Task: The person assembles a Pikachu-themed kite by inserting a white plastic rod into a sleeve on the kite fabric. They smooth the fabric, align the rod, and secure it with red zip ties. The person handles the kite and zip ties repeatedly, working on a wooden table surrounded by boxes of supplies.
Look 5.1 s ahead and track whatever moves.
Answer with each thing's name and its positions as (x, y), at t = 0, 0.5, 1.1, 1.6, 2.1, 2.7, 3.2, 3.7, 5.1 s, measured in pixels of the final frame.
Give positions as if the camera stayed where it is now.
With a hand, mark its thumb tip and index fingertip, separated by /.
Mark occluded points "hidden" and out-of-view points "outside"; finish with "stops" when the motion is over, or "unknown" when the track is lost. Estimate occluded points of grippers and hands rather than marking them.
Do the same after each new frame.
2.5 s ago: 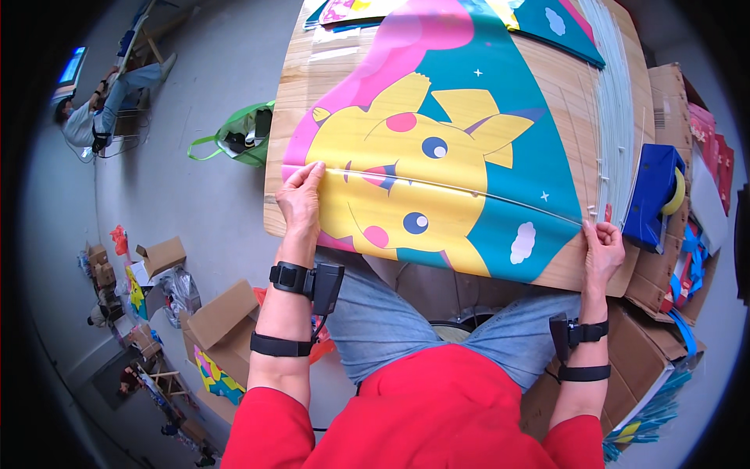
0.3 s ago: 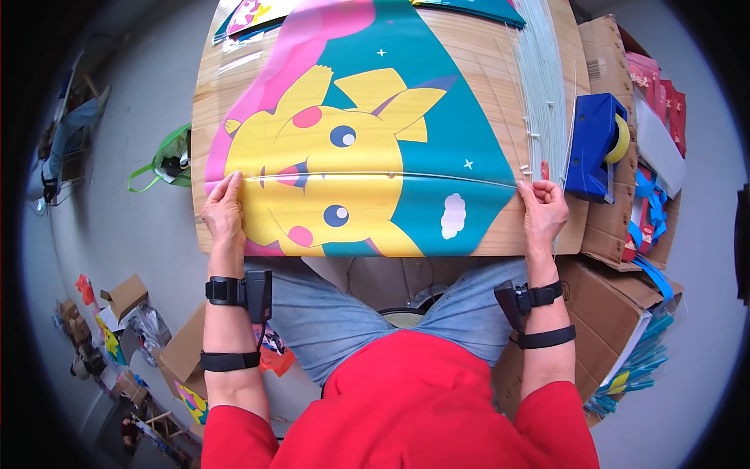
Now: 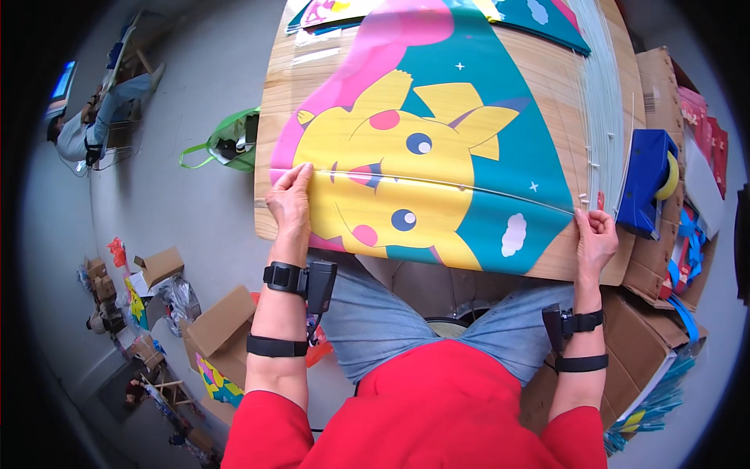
Pikachu kite sheet: (412, 152) (413, 150) (412, 150) (413, 151) (412, 152) (419, 152) (430, 152) (430, 150) (415, 145)
thin white kite rod: (420, 181) (420, 181) (420, 181) (420, 181) (419, 181) (427, 183) (435, 183) (436, 182) (424, 180)
left hand: (308, 166)/(307, 166) (310, 167)/(308, 167) (310, 168)/(308, 168) (312, 169)/(309, 168) (311, 168)/(298, 170) (295, 163)/(287, 169) (292, 163)/(284, 169) (384, 205)/(371, 156) (390, 223)/(368, 172)

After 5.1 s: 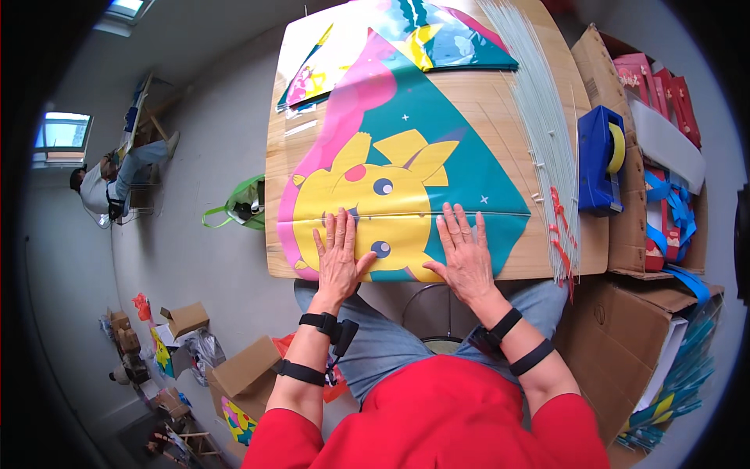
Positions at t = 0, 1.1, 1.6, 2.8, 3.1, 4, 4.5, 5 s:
Pikachu kite sheet: (382, 188) (387, 190) (388, 183) (451, 165) (458, 167) (466, 169) (434, 172) (415, 177)
thin white kite rod: (394, 215) (404, 220) (414, 219) hidden hidden hidden hidden hidden
left hand: (375, 254)/(351, 215) (357, 258)/(342, 224) (339, 240)/(319, 216) (525, 223)/(518, 212) (531, 219)/(525, 212) (541, 225)/(534, 217) (515, 220)/(507, 213) (510, 205)/(513, 193)
right hand: (429, 269)/(443, 219) (466, 265)/(490, 220) (423, 256)/(431, 211) (530, 224)/(529, 217) (550, 227)/(544, 220) (543, 232)/(546, 232) (526, 241)/(524, 251) (621, 204)/(620, 207)

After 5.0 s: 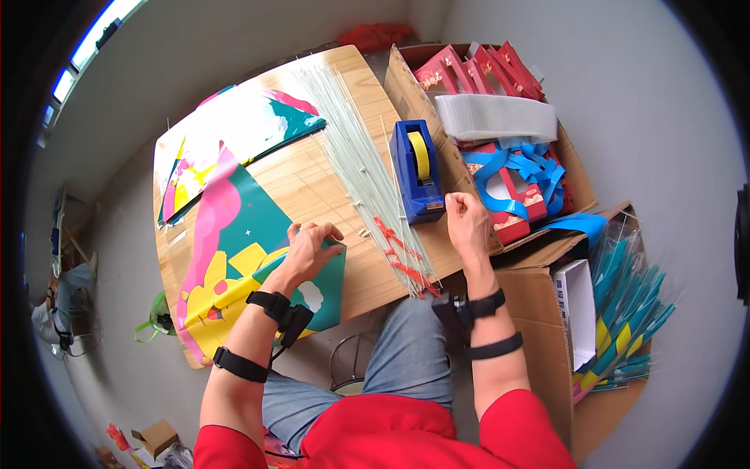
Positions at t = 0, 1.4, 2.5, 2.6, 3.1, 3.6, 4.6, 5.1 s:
Pikachu kite sheet: (248, 260) (244, 278) (254, 243) (254, 244) (255, 245) (255, 245) (253, 245) (258, 249)
thin white kite rod: hidden (249, 295) (277, 293) (277, 292) (279, 290) (278, 290) (280, 288) (286, 289)
left hand: (340, 251)/(340, 240) (408, 251)/(413, 218) (340, 262)/(336, 258) (341, 260)/(338, 255) (347, 258)/(343, 257) (346, 258)/(345, 253) stops
right hand: (447, 200)/(451, 202) (434, 214)/(440, 218) (389, 281)/(366, 253) (388, 281)/(365, 254) (378, 286)/(362, 254) (379, 285)/(361, 255) (390, 280)/(383, 258) (361, 253)/(360, 251)

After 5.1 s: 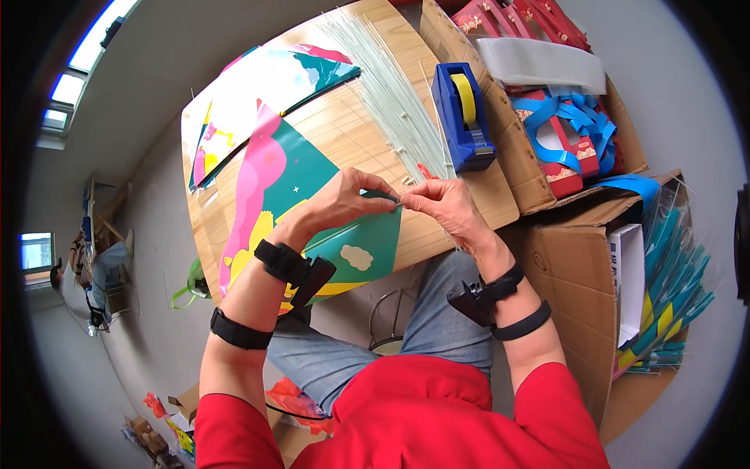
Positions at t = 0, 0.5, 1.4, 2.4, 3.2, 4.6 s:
Pikachu kite sheet: (293, 199) (294, 202) (280, 258) (219, 314) (205, 241) (309, 235)
thin white kite rod: (323, 240) hidden hidden hidden hidden (264, 235)
left hand: (391, 206)/(393, 203) (392, 210)/(388, 200) (308, 316)/(320, 310) (228, 396)/(219, 375) (153, 322)/(150, 304) (287, 307)/(260, 288)
right hand: (406, 199)/(404, 198) (404, 204)/(409, 208) (398, 283)/(390, 280) (301, 229)/(313, 232) (276, 190)/(276, 188) (391, 239)/(402, 208)

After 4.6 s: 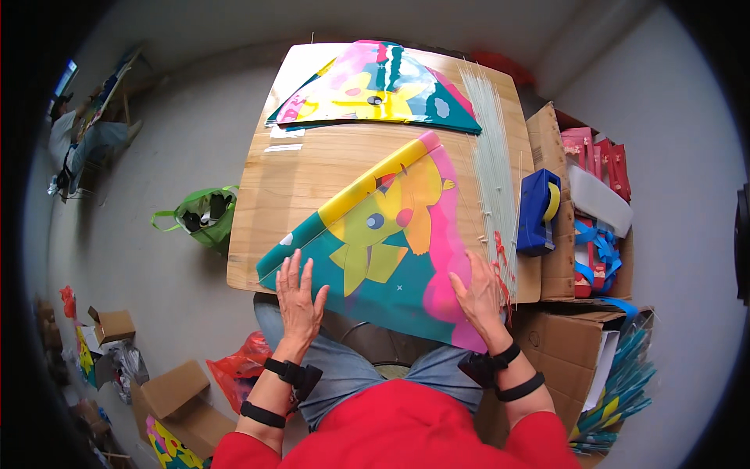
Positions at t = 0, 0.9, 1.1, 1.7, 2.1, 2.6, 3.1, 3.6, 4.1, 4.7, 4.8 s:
Pikachu kite sheet: (387, 240) (397, 252) (407, 258) (401, 126) (388, 124) (353, 185) (304, 215) (404, 234) (369, 260) (395, 291) (395, 293)
thin white kite rod: (346, 217) (343, 236) (350, 242) (342, 169) (338, 117) (330, 192) (358, 190) (422, 186) (386, 288) (400, 286) (400, 292)
left hand: (325, 296)/(311, 264) (294, 290)/(317, 305) (304, 291)/(330, 307) (238, 129)/(250, 123) (243, 194)/(262, 192) (257, 249)/(260, 246) (288, 246)/(255, 205) (319, 225)/(265, 152) (214, 22)/outside (294, 274)/(275, 231) (300, 278)/(276, 230)
right hand: (458, 278)/(477, 258) (519, 294)/(512, 296) (534, 279)/(525, 281) (598, 95)/(590, 86) (501, 228)/(505, 213) (500, 260)/(501, 247) (341, 290)/(350, 235) (500, 168)/(501, 152) (563, 231)/(560, 213) (504, 266)/(501, 260) (503, 267)/(501, 260)

